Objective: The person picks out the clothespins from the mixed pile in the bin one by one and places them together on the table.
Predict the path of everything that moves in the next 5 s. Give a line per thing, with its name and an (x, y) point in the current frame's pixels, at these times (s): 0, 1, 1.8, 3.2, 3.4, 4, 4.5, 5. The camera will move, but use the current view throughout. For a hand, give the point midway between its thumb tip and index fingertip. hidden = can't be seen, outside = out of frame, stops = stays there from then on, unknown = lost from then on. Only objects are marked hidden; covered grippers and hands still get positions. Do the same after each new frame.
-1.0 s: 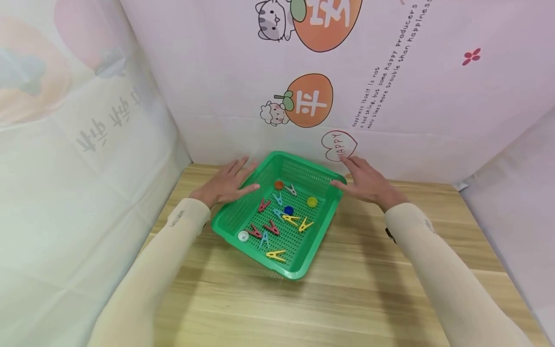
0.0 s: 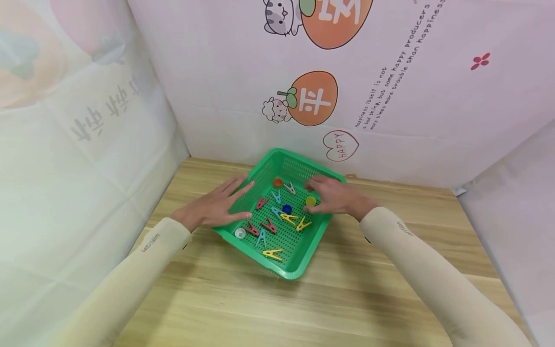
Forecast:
yellow clothespin: (288, 219) (288, 219) (286, 219) (321, 188) (335, 186) (365, 194) (370, 204) (370, 209)
right hand: (310, 200) (299, 217) (299, 224) (334, 194) (346, 192) (375, 201) (379, 210) (378, 217)

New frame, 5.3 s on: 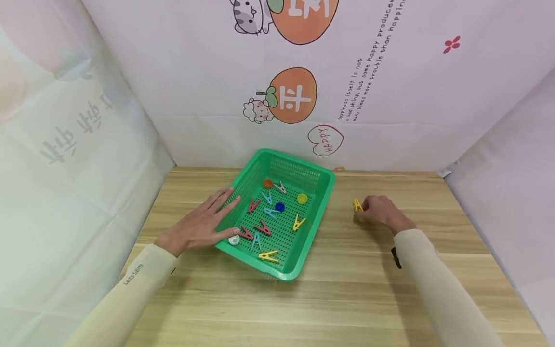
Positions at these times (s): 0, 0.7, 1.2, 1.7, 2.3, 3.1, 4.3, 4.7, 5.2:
right hand: (365, 213) (365, 211) (353, 196) (327, 186) (297, 195) (281, 208) (278, 219) (277, 220) (281, 213)

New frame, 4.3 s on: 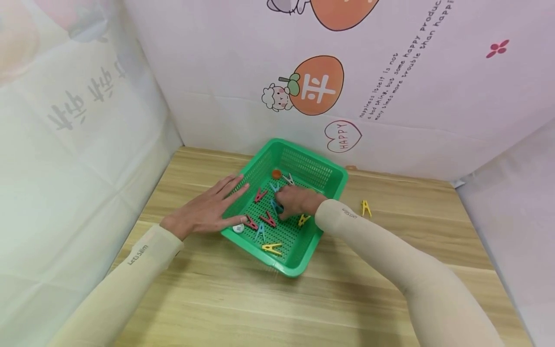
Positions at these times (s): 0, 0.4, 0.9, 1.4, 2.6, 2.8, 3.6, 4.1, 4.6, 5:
light blue clothespin: (277, 206) (276, 206) (277, 201) (293, 190) (371, 179) (378, 184) (386, 202) (383, 208) stops
right hand: (286, 214) (285, 214) (290, 208) (303, 195) (379, 188) (385, 193) (393, 210) (390, 216) (389, 216) (390, 208)

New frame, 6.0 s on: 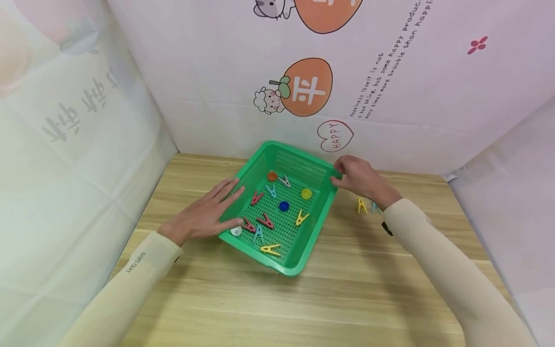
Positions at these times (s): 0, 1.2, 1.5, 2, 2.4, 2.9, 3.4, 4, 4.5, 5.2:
red clothespin: (257, 199) (257, 199) (257, 199) (257, 199) (257, 199) (256, 198) (258, 198) (264, 184) (280, 177) (319, 167)
right hand: (339, 175) (281, 174) (274, 178) (267, 183) (261, 186) (262, 195) (265, 198) (275, 185) (293, 179) (331, 171)

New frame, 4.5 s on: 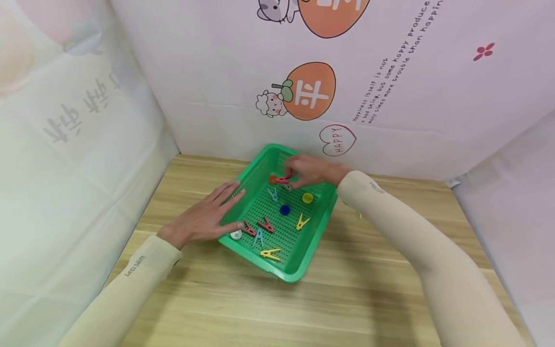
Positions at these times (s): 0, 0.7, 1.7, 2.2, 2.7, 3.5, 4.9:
red clothespin: (281, 180) (321, 171) (388, 186) (393, 200) (395, 210) stops
right hand: (295, 182) (333, 175) (396, 193) (402, 208) (402, 218) (401, 218) (363, 181)

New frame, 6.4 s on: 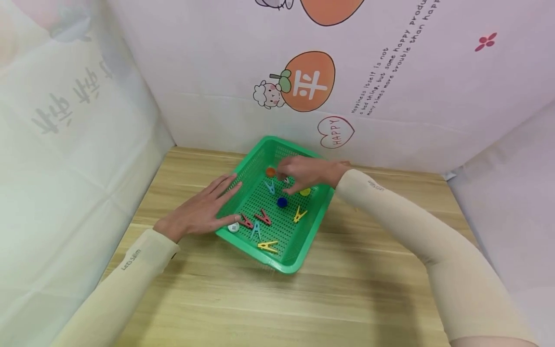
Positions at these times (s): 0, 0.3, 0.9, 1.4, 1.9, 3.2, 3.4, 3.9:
red clothespin: (264, 218) (264, 218) (264, 218) (264, 218) (266, 218) (273, 201) (280, 196) (313, 175)
right hand: (287, 188) (278, 196) (266, 210) (269, 214) (278, 213) (285, 200) (293, 195) (327, 179)

